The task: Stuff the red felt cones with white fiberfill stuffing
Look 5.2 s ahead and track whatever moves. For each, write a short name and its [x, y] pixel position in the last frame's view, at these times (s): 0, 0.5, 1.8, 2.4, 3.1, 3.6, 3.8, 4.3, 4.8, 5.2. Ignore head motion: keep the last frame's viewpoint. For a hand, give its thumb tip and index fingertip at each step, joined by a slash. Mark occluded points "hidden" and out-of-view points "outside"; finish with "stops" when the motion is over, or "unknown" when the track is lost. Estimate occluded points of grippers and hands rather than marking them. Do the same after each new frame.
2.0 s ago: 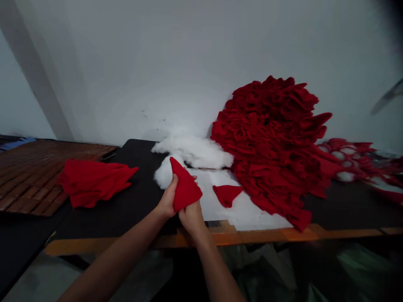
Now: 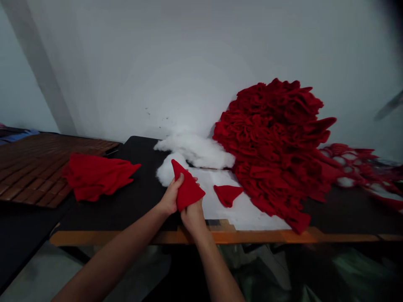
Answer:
red felt cone: [187, 188] [187, 185] [188, 186] [188, 187] [190, 187] [190, 184] [190, 184] [192, 185] [187, 179] [192, 181]
left hand: [182, 173]/[188, 171] [187, 177]/[190, 173] [185, 174]/[191, 174] [188, 179]/[192, 177] [191, 182]/[195, 180] [189, 179]/[195, 180] [187, 176]/[191, 176] [191, 181]/[193, 178] [187, 177]/[191, 178] [188, 176]/[198, 178]
right hand: [184, 198]/[182, 182] [189, 201]/[187, 182] [190, 209]/[189, 190] [189, 206]/[188, 189] [191, 201]/[192, 187] [191, 202]/[187, 188] [198, 201]/[195, 188] [196, 198]/[191, 188] [191, 199]/[188, 186] [193, 197]/[198, 187]

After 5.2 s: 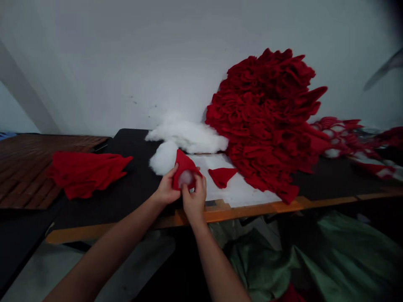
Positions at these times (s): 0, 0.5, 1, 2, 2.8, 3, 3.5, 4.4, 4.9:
red felt cone: [185, 168] [193, 170] [196, 166] [196, 167] [196, 172] [196, 173] [198, 173] [201, 173] [180, 175]
left hand: [180, 163]/[190, 164] [192, 178]/[189, 168] [189, 176]/[188, 169] [188, 176]/[186, 171] [191, 181]/[190, 169] [187, 182]/[189, 171] [190, 184]/[192, 174] [180, 166]/[186, 167] [177, 164]/[181, 162]
right hand: [188, 183]/[191, 173] [195, 180]/[196, 173] [201, 179]/[199, 177] [202, 176]/[203, 179] [201, 182]/[203, 176] [201, 183]/[202, 180] [202, 180]/[203, 181] [210, 176]/[213, 174] [186, 190]/[184, 179]

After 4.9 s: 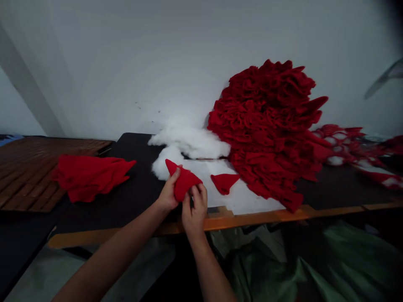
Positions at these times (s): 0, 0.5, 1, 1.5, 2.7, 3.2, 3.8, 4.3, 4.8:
red felt cone: [184, 180] [186, 180] [188, 181] [186, 186] [243, 231] hidden hidden hidden hidden
left hand: [180, 169]/[185, 168] [187, 173]/[183, 171] [181, 169]/[185, 167] [182, 173]/[190, 172] [255, 238]/[243, 209] outside/[243, 292] [141, 202]/[141, 198] [174, 184]/[180, 176] [175, 179]/[179, 179]
right hand: [189, 196]/[188, 185] [191, 192]/[192, 188] [194, 196]/[200, 187] [177, 205]/[183, 190] [266, 262]/[261, 257] unknown

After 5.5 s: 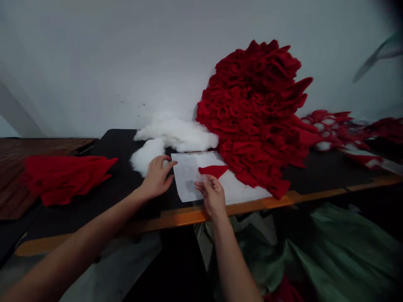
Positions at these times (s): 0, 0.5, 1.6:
red felt cone: [214, 171] [214, 171] [204, 181]
small white fiberfill tuft: [201, 182] [211, 191] hidden
left hand: [173, 177]/[177, 164] [207, 191]/[212, 190] [211, 194]/[210, 198]
right hand: [203, 179]/[205, 177] [210, 192]/[210, 182] unknown

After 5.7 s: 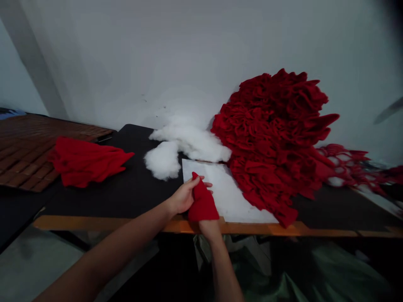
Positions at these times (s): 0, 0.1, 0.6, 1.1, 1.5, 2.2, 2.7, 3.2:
red felt cone: [202, 202] [201, 203] [172, 193] [154, 179] [163, 182] [166, 180] [181, 176] [202, 187]
white fiberfill tuft: hidden hidden hidden [168, 163] [197, 173] [199, 207] hidden hidden
left hand: [199, 177]/[205, 178] [195, 173]/[202, 176] [162, 162]/[165, 169] [160, 154]/[165, 159] [170, 159]/[171, 162] [158, 188]/[166, 186] [184, 195]/[192, 197] [197, 203]/[204, 206]
right hand: [197, 197]/[194, 181] [194, 199]/[192, 182] [181, 199]/[175, 194] [164, 170]/[160, 170] [193, 174]/[194, 172] [200, 214]/[204, 207] [177, 203]/[175, 197] unknown

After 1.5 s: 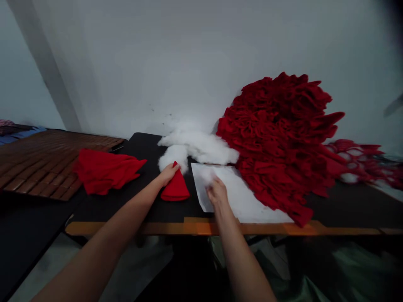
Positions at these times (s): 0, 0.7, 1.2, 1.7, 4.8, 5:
red felt cone: [176, 186] [180, 185] [195, 180] [217, 189] [199, 192] [198, 189]
white fiberfill tuft: [208, 176] [215, 209] hidden hidden hidden hidden
left hand: [181, 164]/[182, 167] [173, 193]/[180, 191] [201, 198]/[208, 199] [214, 205]/[221, 208] [197, 170]/[203, 174] [195, 169]/[201, 174]
right hand: [205, 177]/[205, 175] [217, 216]/[220, 208] [194, 206]/[191, 200] unknown

